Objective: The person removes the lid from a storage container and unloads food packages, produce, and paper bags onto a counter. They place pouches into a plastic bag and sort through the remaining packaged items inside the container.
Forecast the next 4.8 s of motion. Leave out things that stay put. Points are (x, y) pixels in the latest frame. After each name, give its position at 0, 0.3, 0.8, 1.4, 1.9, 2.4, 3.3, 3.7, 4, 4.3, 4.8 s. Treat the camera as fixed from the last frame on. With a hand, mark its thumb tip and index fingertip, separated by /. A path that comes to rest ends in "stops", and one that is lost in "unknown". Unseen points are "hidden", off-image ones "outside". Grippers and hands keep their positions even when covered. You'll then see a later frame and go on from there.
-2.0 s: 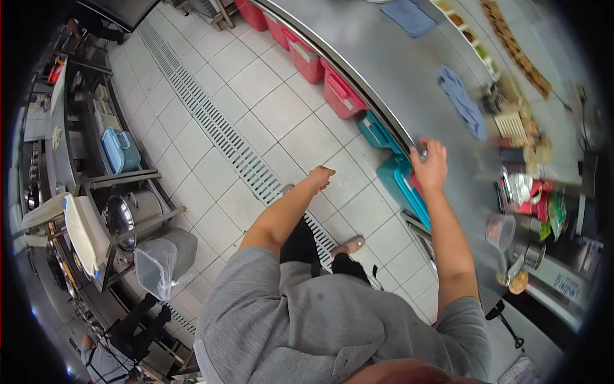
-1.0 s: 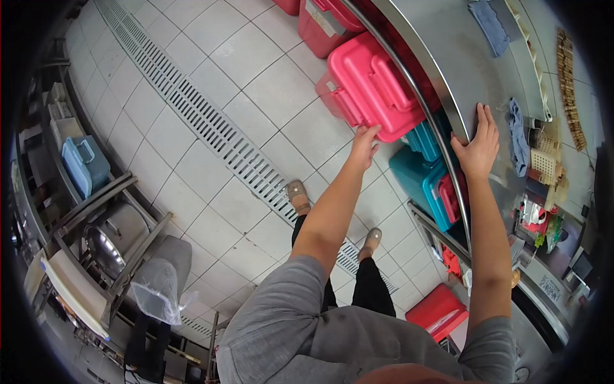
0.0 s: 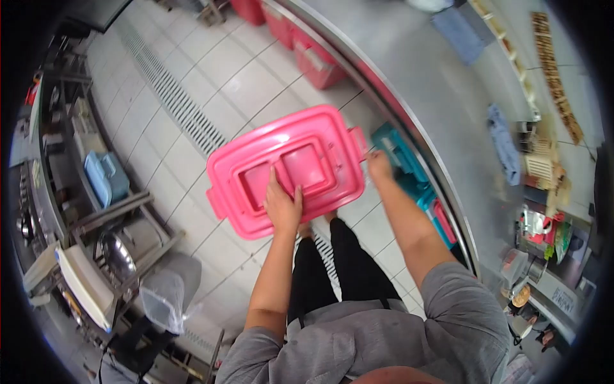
pink container lid: (286, 171) (289, 171) (460, 127) (397, 96) stops
brown paper bags: hidden hidden (270, 177) (270, 177) (291, 159) (275, 159) stops
pink-white pack of plastic bags: hidden hidden (253, 169) (253, 169) (253, 169) (264, 173) (282, 170) (277, 157) stops
white pack of bags with blue print: hidden hidden hidden hidden hidden (221, 187) (221, 187) (221, 187) (231, 197) (236, 199) (236, 189)
blue and silver pouch: hidden hidden hidden hidden (248, 193) (248, 193) (261, 163) (262, 192) (252, 197) (256, 199) (289, 200)
small clear wrapper with blue print: (374, 196) (372, 217) (461, 241) (417, 242) (286, 181) (292, 180) hidden hidden hidden hidden hidden
left hand: (294, 187)/(271, 170) (281, 197)/(254, 175) (478, 145)/(485, 114) (311, 183)/(289, 162) (312, 189)/(307, 183) (262, 205)/(269, 204) (268, 174)/(267, 171) (285, 186)/(277, 174) (269, 201)/(263, 191) (270, 207)/(267, 201) (253, 174)/(242, 169)
right hand: (365, 151)/(373, 154) (364, 185)/(366, 182) (479, 223)/(476, 218) (414, 229)/(425, 217) (255, 167)/(269, 162) (267, 171)/(274, 161) (265, 162)/(258, 152) (251, 179)/(252, 180) (254, 190)/(257, 189) (262, 191)/(262, 191) (269, 189)/(270, 189)

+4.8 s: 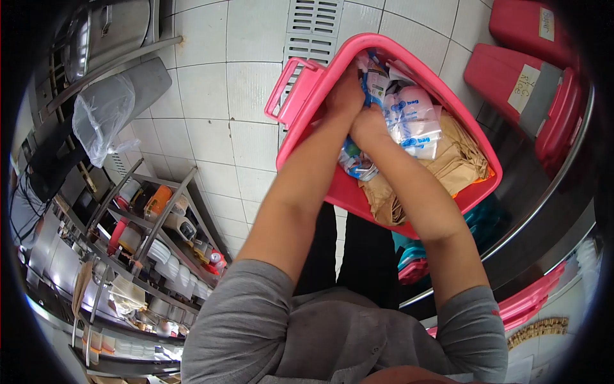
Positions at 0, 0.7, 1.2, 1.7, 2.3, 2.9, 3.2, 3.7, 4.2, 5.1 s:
brown paper bags: (441, 168) (441, 168) (441, 168) (441, 168) (447, 172) (388, 113) (377, 105) (449, 202) hidden hidden
large orange food package: (448, 197) (448, 197) (448, 197) (448, 197) (448, 197) (435, 172) (439, 176) (415, 137) (440, 154) (440, 154)
white pack of bags with blue print: (333, 102) (350, 82) (352, 134) (358, 123) (376, 103) hidden hidden hidden hidden hidden
blue and silver pouch: (357, 161) (359, 160) (370, 171) (366, 167) (382, 161) hidden hidden hidden hidden hidden
yellow ginger root: hidden hidden hidden hidden hidden hidden hidden (468, 213) (465, 203) (424, 210)
clear plastic bag: hidden hidden hidden hidden hidden hidden hidden (485, 192) (436, 139) (414, 153)
small clear wrapper with blue print: hidden hidden hidden hidden (434, 244) hidden hidden hidden (402, 234) (394, 243)
left hand: (351, 81)/(344, 57) (350, 109)/(347, 110) (331, 189)/(335, 175) (349, 167)/(340, 147) (444, 233)/(467, 205) (350, 144)/(367, 110) (352, 137)/(357, 95) (439, 161)/(478, 142) (419, 158)/(434, 149) (433, 141)/(434, 137)
right hand: (350, 122)/(349, 120) (359, 126)/(358, 125) (348, 124)/(345, 115) (355, 128)/(352, 119) (463, 206)/(469, 200) (431, 187)/(434, 190) (431, 197)/(426, 201) (352, 153)/(340, 153) (426, 201)/(436, 190) (390, 221)/(394, 211)

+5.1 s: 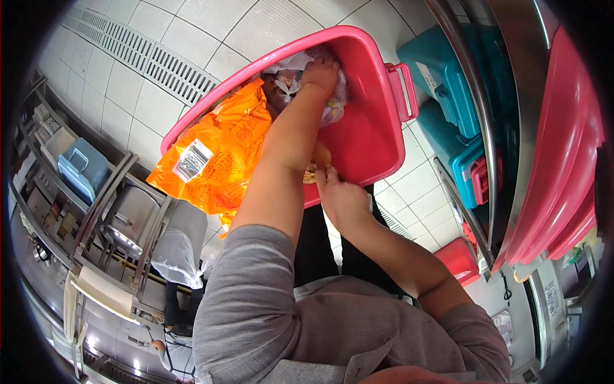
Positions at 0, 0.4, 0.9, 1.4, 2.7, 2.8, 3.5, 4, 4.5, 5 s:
yellow ginger root: (317, 165) (315, 157) (334, 134) (325, 132) (334, 124) (327, 123) (338, 127) stops
clear plastic bag: (331, 101) (328, 98) (327, 80) (327, 80) (332, 84) (333, 84) (322, 113) (304, 117) (328, 154) (303, 117)
blue and white food pouch: hidden hidden hidden hidden hidden hidden (326, 62) (325, 72) (324, 86) (327, 94)
small clear wrapper with blue print: (356, 203) (355, 210) hidden hidden (414, 136) (409, 149) (369, 114) (370, 115) (372, 118) (378, 132)
left hand: (330, 74)/(332, 68) (316, 97)/(331, 85) (331, 149)/(328, 127) (334, 171)/(324, 158) (335, 78)/(338, 65) (330, 79)/(334, 69) (292, 153)/(300, 136) (326, 145)/(321, 134) (320, 132)/(318, 124) (318, 134)/(310, 122)
right hand: (331, 189)/(328, 178) (341, 161)/(339, 152) (342, 124)/(342, 117) (347, 119)/(344, 112) (360, 124)/(360, 115) (335, 126)/(337, 116) (319, 94)/(337, 70) (310, 104)/(335, 83) (328, 117)/(339, 95) (331, 123)/(345, 102)

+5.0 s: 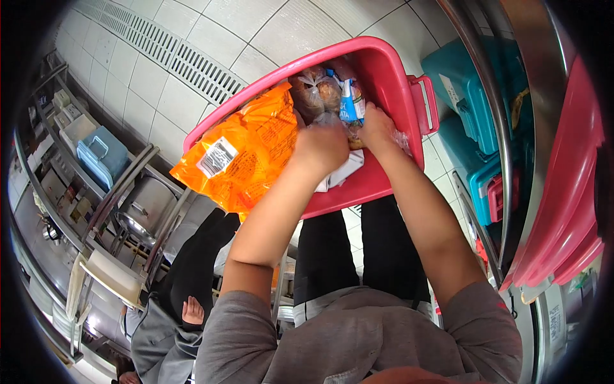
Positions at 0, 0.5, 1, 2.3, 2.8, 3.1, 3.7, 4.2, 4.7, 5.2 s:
clear bag of brown produce: (319, 93) (319, 93) (319, 93) (319, 93) (319, 93) (319, 93) (335, 81) (337, 79) (330, 77) (330, 77)
blue and white food pouch: (352, 102) (329, 177) (326, 201) (299, 223) stops
bagged stack of foil plates: hidden (354, 125) (360, 148) (347, 168) (346, 208) (349, 200) (342, 182) (342, 182) (334, 183) (342, 168)
small clear wrapper with blue print: (400, 142) (414, 184) (411, 189) hidden (380, 146) (394, 143) hidden hidden hidden (378, 102)
left hand: (341, 141)/(334, 128) (350, 78)/(341, 62) (359, 101)/(346, 97) (351, 110)/(337, 111) (343, 154)/(328, 166) (337, 161)/(321, 167) (349, 89)/(318, 77) (351, 86)/(341, 67) (367, 112)/(369, 104) (331, 117)/(323, 105)
right hand: (354, 131)/(369, 111) (334, 207)/(343, 177) (338, 232)/(346, 205) (333, 77)/(335, 74) (316, 126)/(326, 127) (328, 123)/(332, 128) (346, 106)/(356, 109) (352, 117)/(356, 112) (296, 86)/(296, 79) (308, 99)/(309, 90)

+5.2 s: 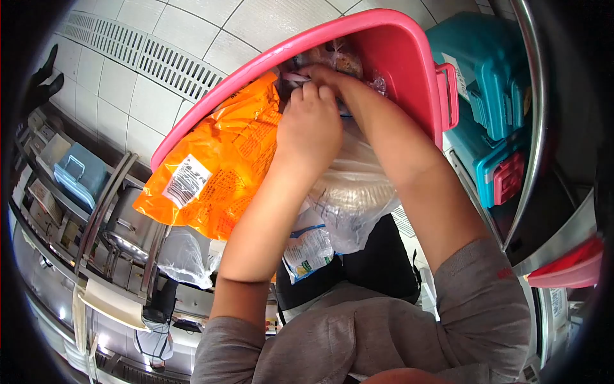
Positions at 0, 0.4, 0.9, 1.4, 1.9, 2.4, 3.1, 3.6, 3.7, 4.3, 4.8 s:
large orange food package: (213, 161) (213, 161) (213, 161) (213, 161) (213, 161) (230, 210) (281, 278) stops
blue and white food pouch: (307, 250) (307, 250) (307, 250) (345, 264) (316, 252) (400, 202) (400, 202) hidden hidden hidden hidden
bagged stack of foil plates: (353, 182) (355, 183) (356, 187) (367, 189) (355, 164) stops
small clear wrapper with blue print: (378, 86) (408, 101) (382, 97) (387, 173) (384, 241) (378, 292) hidden hidden hidden hidden hidden
left hand: (330, 112)/(320, 96) (317, 128)/(313, 114) (318, 132)/(311, 120) (333, 303)/(342, 268) (292, 297)/(324, 272) (310, 326)/(299, 289) (385, 298)/(426, 287) (396, 325)/(428, 283) (408, 339)/(437, 311) (449, 331)/(464, 320) (471, 322)/(475, 316)
right hand: (295, 87)/(295, 76) (340, 117)/(322, 109) (300, 81)/(296, 73) (402, 249)/(405, 238) (366, 276)/(376, 268) (392, 270)/(396, 269) (418, 299)/(419, 266) (412, 289)/(412, 283) (408, 288)/(409, 281) (392, 284)/(387, 282) (406, 282)/(400, 280)

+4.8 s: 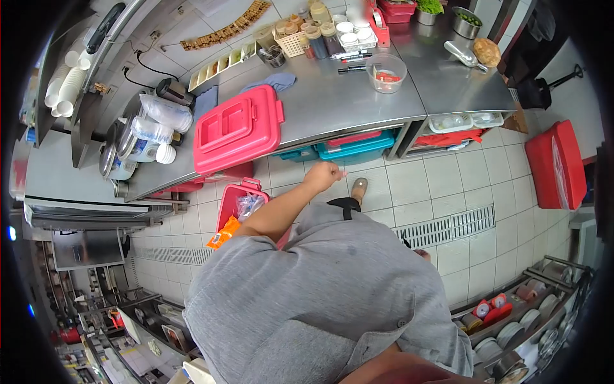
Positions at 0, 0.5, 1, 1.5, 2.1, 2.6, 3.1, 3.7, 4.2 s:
pink container lid: (236, 128) (236, 128) (236, 128) (236, 128) (242, 128) (318, 114) (308, 114) (294, 114) (294, 114)
large orange food package: (224, 232) (224, 232) (224, 232) (224, 232) (229, 239) (190, 214) (187, 184) (186, 154) (186, 154)
bagged stack of foil plates: (257, 217) (257, 217) (257, 217) (257, 217) (257, 217) (257, 217) (257, 217) (241, 208) (196, 178)
left hand: (340, 182)/(339, 177) (309, 178)/(313, 172) (275, 237)/(272, 235) (292, 274)/(285, 279) (224, 241)/(220, 247) (177, 216)/(175, 215) unknown
right hand: (414, 247)/(412, 252) (423, 232)/(425, 235) (350, 161)/(352, 161) (234, 163)/(231, 162) (222, 120)/(226, 105) (280, 99)/(287, 90) unknown

